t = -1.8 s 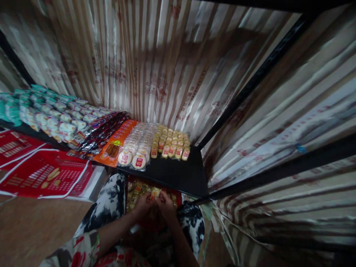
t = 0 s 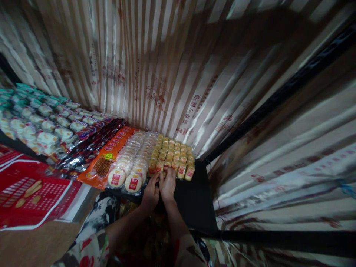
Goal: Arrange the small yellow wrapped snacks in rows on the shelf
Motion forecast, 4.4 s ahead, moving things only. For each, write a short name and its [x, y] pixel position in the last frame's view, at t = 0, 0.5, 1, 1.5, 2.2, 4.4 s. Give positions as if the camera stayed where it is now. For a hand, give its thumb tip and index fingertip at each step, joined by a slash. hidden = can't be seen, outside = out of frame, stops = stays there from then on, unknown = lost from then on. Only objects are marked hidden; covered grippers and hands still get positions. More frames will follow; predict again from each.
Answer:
left hand: [155, 189]/[159, 174] [157, 185]/[160, 175] [161, 187]/[165, 178] [161, 188]/[167, 180] [160, 189]/[165, 182] [150, 214]/[150, 216]
right hand: [163, 172]/[163, 169] [165, 176]/[160, 170] [168, 178]/[165, 171] [169, 181]/[166, 171] [168, 183]/[164, 173] unknown

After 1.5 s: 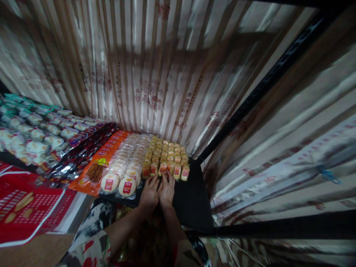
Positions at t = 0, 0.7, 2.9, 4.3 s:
left hand: [156, 189]/[161, 180] [155, 191]/[160, 183] [146, 217]/[147, 219] [149, 229]/[151, 219]

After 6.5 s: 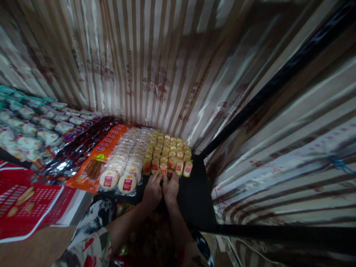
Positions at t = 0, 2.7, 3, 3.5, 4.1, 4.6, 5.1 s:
small yellow wrapped snack: hidden hidden hidden [149, 203] [153, 172] stops
left hand: [158, 185]/[163, 174] [147, 230]/[149, 220] [141, 237]/[144, 228] [141, 208]/[145, 197] [146, 195]/[153, 179] [149, 191]/[154, 180] [149, 191]/[154, 180]
right hand: [166, 173]/[167, 172] [146, 222]/[144, 219] [148, 234]/[147, 225] [152, 208]/[153, 197] [156, 177]/[157, 175] [157, 184]/[154, 176] [159, 185]/[153, 175]

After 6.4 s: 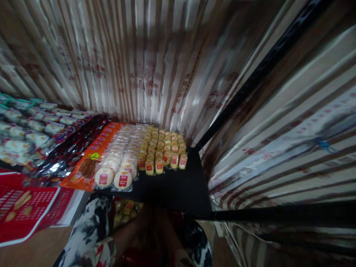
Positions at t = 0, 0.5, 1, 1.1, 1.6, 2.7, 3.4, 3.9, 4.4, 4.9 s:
small yellow wrapped snack: hidden hidden hidden hidden [143, 217] [140, 170] stops

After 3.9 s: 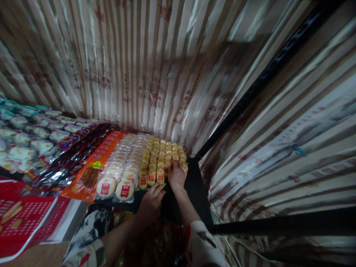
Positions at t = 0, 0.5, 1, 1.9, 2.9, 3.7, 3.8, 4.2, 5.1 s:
red plastic basket of yellow snacks: [144, 239] [144, 239] [144, 239] [144, 239] [144, 239] [142, 245] [142, 246] [143, 245] outside
left hand: [158, 199]/[166, 192] [158, 196]/[166, 186] [159, 196]/[166, 187] [159, 196]/[165, 188] [152, 245]/[156, 231] [115, 240]/[122, 240] [103, 239]/[111, 238] [133, 262]/[142, 263] outside
right hand: [171, 167]/[171, 162] [171, 165]/[170, 161] [177, 174]/[175, 167] [175, 181]/[173, 171] [162, 230]/[158, 226] [153, 217]/[151, 215] [151, 217]/[151, 215] [155, 224]/[152, 219] [148, 254]/[150, 235]

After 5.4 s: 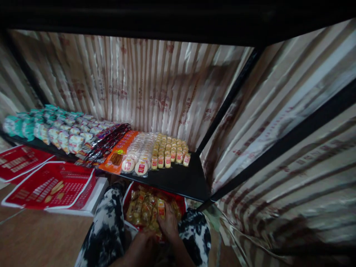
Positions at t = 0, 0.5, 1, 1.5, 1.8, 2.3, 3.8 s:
small yellow wrapped snack: [161, 208] [159, 202] [158, 201] [172, 190] [171, 186] [174, 196] [175, 159]
left hand: [153, 241]/[159, 245] [151, 234]/[159, 237] [147, 224]/[154, 229] [157, 202]/[159, 191] [165, 200]/[164, 184] [166, 209]/[169, 193] [175, 170]/[176, 164]
right hand: [161, 213]/[162, 202] [159, 207]/[160, 196] [157, 205]/[158, 196] [169, 194]/[175, 184] [168, 190]/[174, 179] [172, 202]/[176, 189] [177, 164]/[179, 155]

